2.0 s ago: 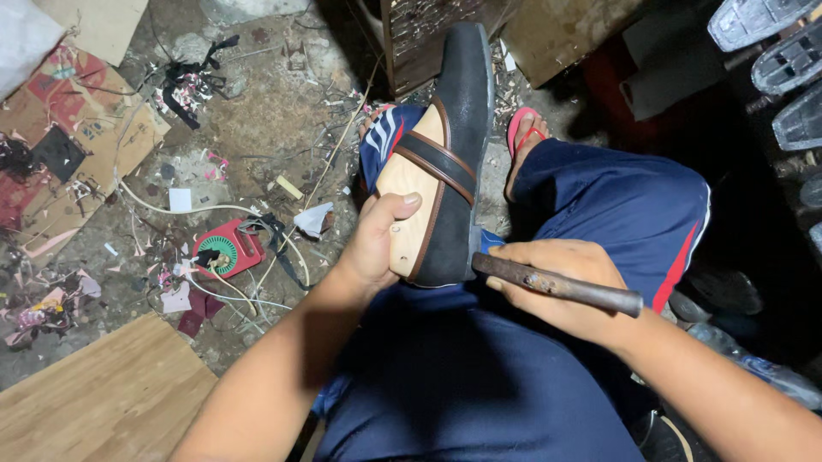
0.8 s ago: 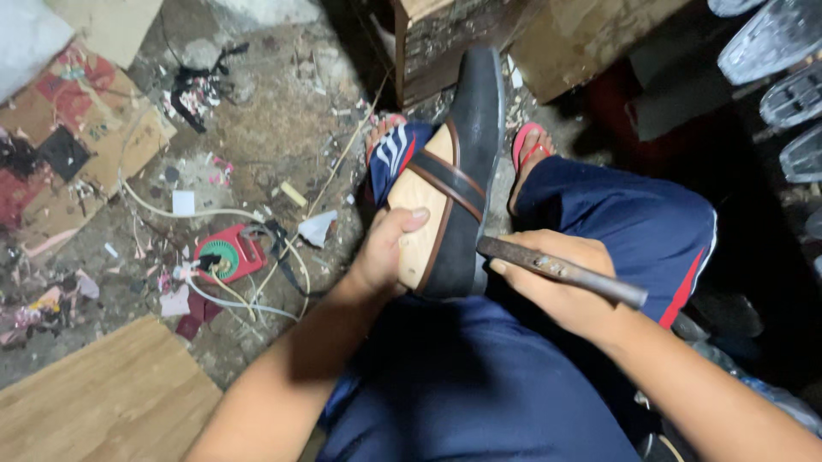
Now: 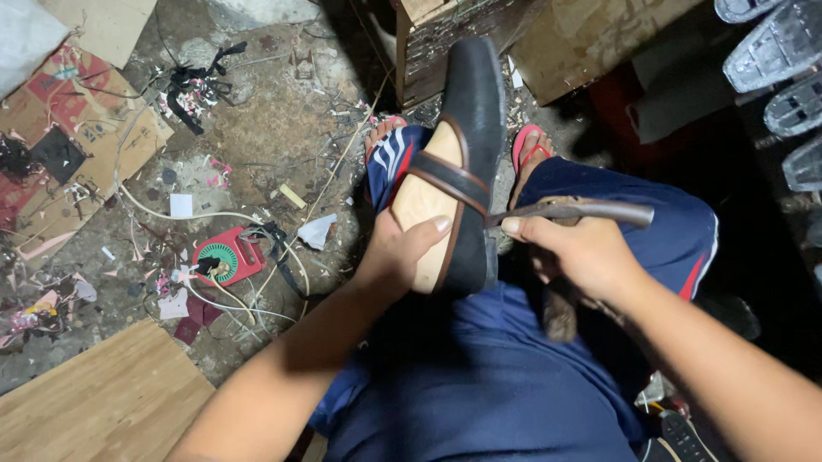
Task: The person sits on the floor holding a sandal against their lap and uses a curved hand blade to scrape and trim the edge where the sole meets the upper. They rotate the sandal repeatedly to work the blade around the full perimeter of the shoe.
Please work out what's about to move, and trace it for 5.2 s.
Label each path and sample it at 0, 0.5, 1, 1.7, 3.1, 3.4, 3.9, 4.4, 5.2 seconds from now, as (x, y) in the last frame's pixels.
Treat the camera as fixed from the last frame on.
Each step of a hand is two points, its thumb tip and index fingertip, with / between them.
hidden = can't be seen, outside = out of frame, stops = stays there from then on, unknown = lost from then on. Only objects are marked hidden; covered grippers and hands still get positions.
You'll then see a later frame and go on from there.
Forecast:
black sandal with brown strap on a wooden last: (456, 173) (504, 212) (541, 269) (530, 220) (553, 274) (550, 281) (533, 247) (511, 218) (499, 191)
cobbler's hammer with curved blade-like head: (565, 212) (617, 289) (651, 401) (570, 340) (679, 306) (671, 310) (628, 259) (582, 243) (567, 157)
left hand: (442, 224)/(457, 198) (477, 262)/(486, 211) (520, 227)/(547, 239) (515, 180)/(513, 202) (496, 187)/(529, 185) (508, 168)/(555, 203) (518, 137)/(548, 168) (507, 122)/(532, 151) (492, 92)/(511, 114)
right hand: (517, 229)/(528, 242) (548, 320)/(577, 284) (606, 408)/(616, 369) (532, 328)/(561, 315) (615, 329)/(628, 320) (605, 332)/(619, 321) (558, 272)/(589, 268) (521, 242)/(553, 240) (504, 167)/(538, 167)

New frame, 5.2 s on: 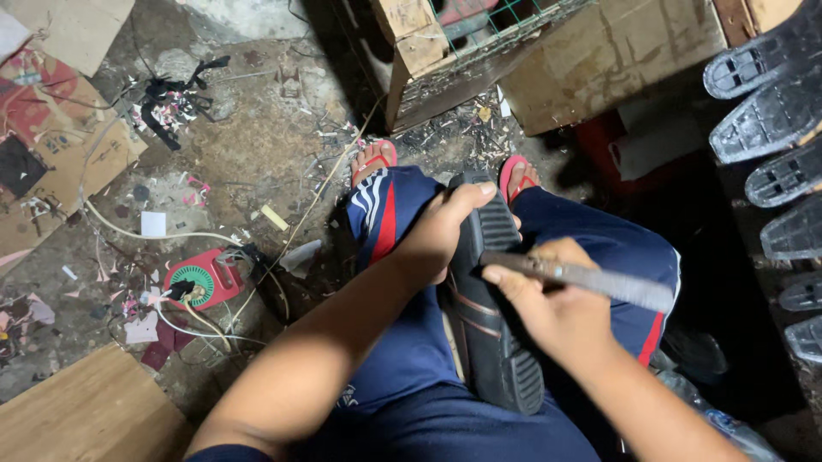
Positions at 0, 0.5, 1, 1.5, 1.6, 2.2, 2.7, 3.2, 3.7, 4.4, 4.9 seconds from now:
black sandal with brown strap on a wooden last: (488, 295) (491, 318) (475, 259) (470, 223) (470, 227) (739, 437) outside outside (524, 398) (527, 223) (526, 212)
cobbler's hammer with curved blade-like head: (565, 275) (586, 317) (560, 212) (532, 144) (534, 135) outside outside outside outside (585, 326) (592, 310)
left hand: (483, 187)/(503, 208) (470, 198)/(503, 222) (462, 155)/(488, 177) (454, 136)/(476, 156) (456, 138)/(478, 147) (795, 375)/(744, 374) outside/(735, 456) (496, 437)/(445, 365) (514, 402)/(554, 401) (527, 229)/(542, 242) (525, 216)/(539, 229)
right hand: (494, 276)/(532, 280) (522, 320)/(545, 320) (498, 224)/(527, 221) (481, 167)/(503, 161) (480, 170)/(507, 159) outside outside outside outside (529, 323)/(557, 338) (532, 303)/(548, 312)

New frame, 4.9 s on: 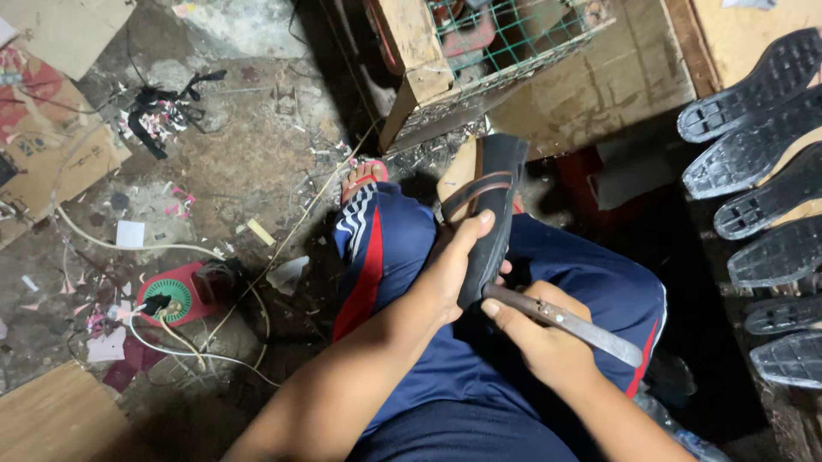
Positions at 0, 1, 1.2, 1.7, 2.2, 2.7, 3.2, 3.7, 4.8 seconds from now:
black sandal with brown strap on a wooden last: (488, 212) (484, 220) (525, 250) (544, 335) (532, 292) (536, 362) (500, 372) (496, 302) (516, 343)
cobbler's hammer with curved blade-like head: (556, 317) (540, 268) (561, 387) outside (577, 422) outside outside (535, 423) outside
left hand: (487, 214)/(502, 231) (476, 213)/(494, 224) (511, 266)/(527, 267) (514, 321)/(552, 350) (500, 283)/(538, 314) (510, 364)/(537, 372) (473, 369)/(514, 381) (466, 309)/(502, 327) (496, 315)/(525, 322)
right hand: (494, 310)/(511, 320) (479, 276)/(511, 269) (512, 368)/(549, 367) (522, 447)/outside (510, 387)/(549, 403) outside outside (471, 396)/(511, 399) (510, 454)/(541, 461)

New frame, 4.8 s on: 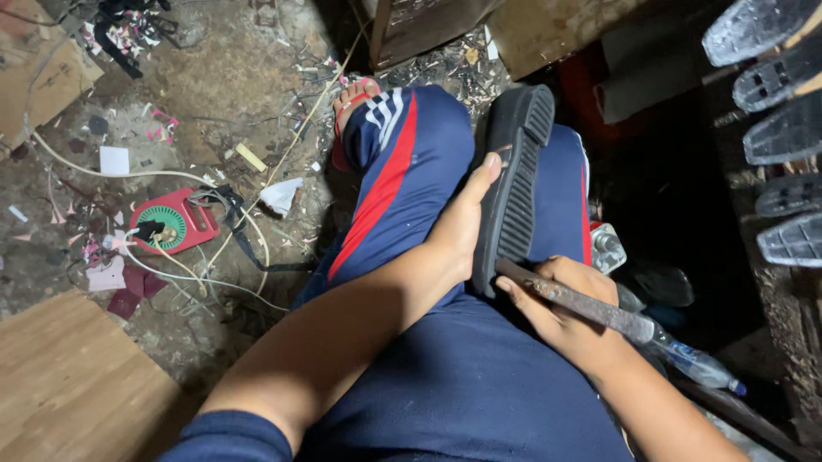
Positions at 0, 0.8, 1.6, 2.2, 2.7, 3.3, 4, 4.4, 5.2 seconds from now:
black sandal with brown strap on a wooden last: (514, 190) (529, 155) (529, 156) (526, 144) (562, 212) (552, 270) (546, 227) (541, 223) (553, 189)
cobbler's hammer with curved blade-like head: (568, 299) (591, 250) (585, 252) (593, 179) (624, 315) (663, 346) (652, 280) (640, 254) (758, 245)
left hand: (492, 155)/(524, 169) (514, 128)/(541, 137) (507, 137)/(532, 141) (506, 122)/(528, 118) (513, 150)/(523, 133) (560, 188)/(535, 163) (557, 150)/(528, 147) (554, 146)/(530, 140) (519, 129)/(491, 106)
right hand: (504, 289)/(537, 292) (523, 245)/(560, 244) (519, 237)/(557, 237) (535, 179)/(565, 182) (579, 329)/(626, 285) (615, 353)/(632, 347) (592, 293)/(622, 286) (587, 271)/(611, 257) (672, 261)/(686, 249)

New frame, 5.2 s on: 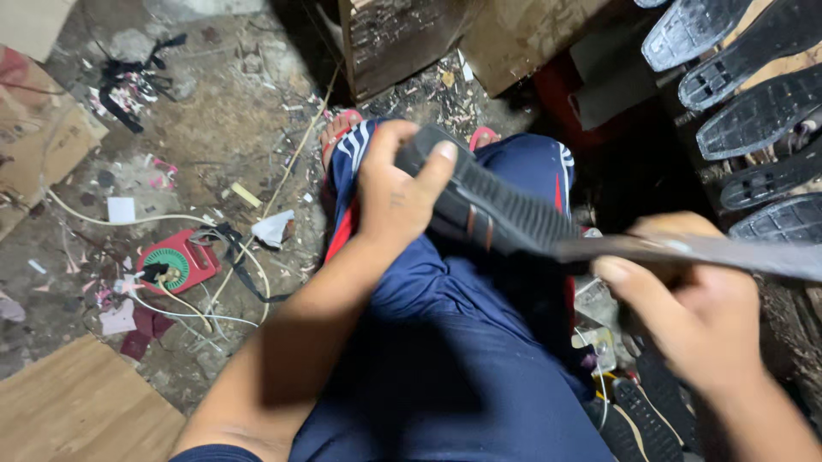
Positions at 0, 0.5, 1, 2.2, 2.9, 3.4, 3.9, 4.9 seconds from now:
black sandal with brown strap on a wooden last: (491, 208) (488, 176) (498, 169) (506, 180) (506, 179) (502, 173) (448, 247) (430, 215)
cobbler's hammer with curved blade-like head: (681, 252) (700, 350) hidden (802, 242) (563, 217) (547, 205) (568, 249) (486, 105)
left hand: (447, 153)/(419, 133) (427, 158)/(409, 132) (433, 150)/(416, 126) (434, 161)/(429, 140) (429, 169)/(420, 144) (435, 162)/(428, 129) (449, 149)/(422, 169) (435, 109)/(409, 135)
right hand: (599, 274)/(616, 260) (663, 346)/(675, 281) (585, 304)/(596, 283) (701, 333)/(685, 321) (547, 282)/(559, 270) (535, 300)/(547, 292) (533, 261)/(534, 244) (455, 171)/(480, 155)

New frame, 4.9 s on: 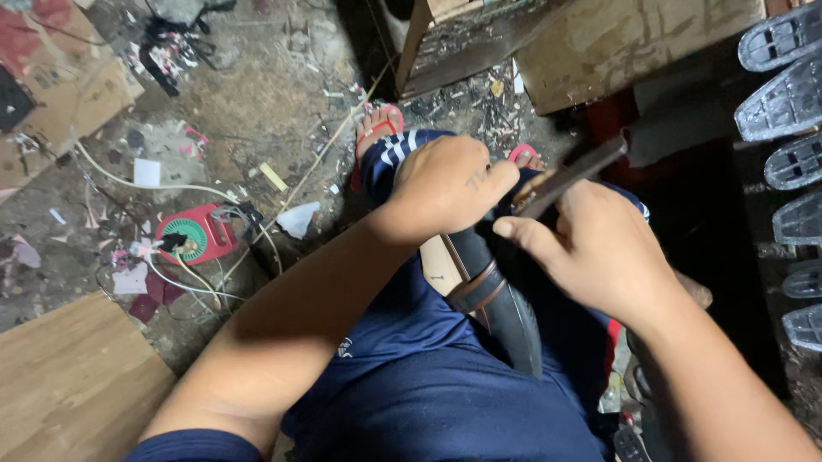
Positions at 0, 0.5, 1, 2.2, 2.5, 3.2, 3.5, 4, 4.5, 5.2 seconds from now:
black sandal with brown strap on a wooden last: (482, 276) (501, 309) (480, 273) (562, 268) (563, 264) (571, 261) (576, 277) (508, 322) (505, 314) (507, 315)
cobbler's hammer with curved blade-like head: (568, 177) (606, 357) (571, 340) (674, 312) (689, 393) (711, 331) (725, 351) outside (599, 426) (593, 439)
left hand: (509, 168)/(472, 185) (499, 226)/(501, 227) (497, 205)/(494, 202) (499, 261)/(477, 220) (500, 247)/(479, 214) (505, 218)/(487, 181) (523, 269)/(519, 211) (516, 252)/(512, 242) (521, 250)/(512, 243) (520, 255)/(516, 234)
right hand: (519, 240)/(549, 226) (532, 347)/(557, 333) (503, 323)/(531, 308) (617, 389)/(623, 361) (571, 371)/(590, 333) (611, 373)/(631, 355) (684, 381)/(682, 366) (592, 461)/(623, 433) (570, 396)/(587, 368) (575, 407)/(581, 369)

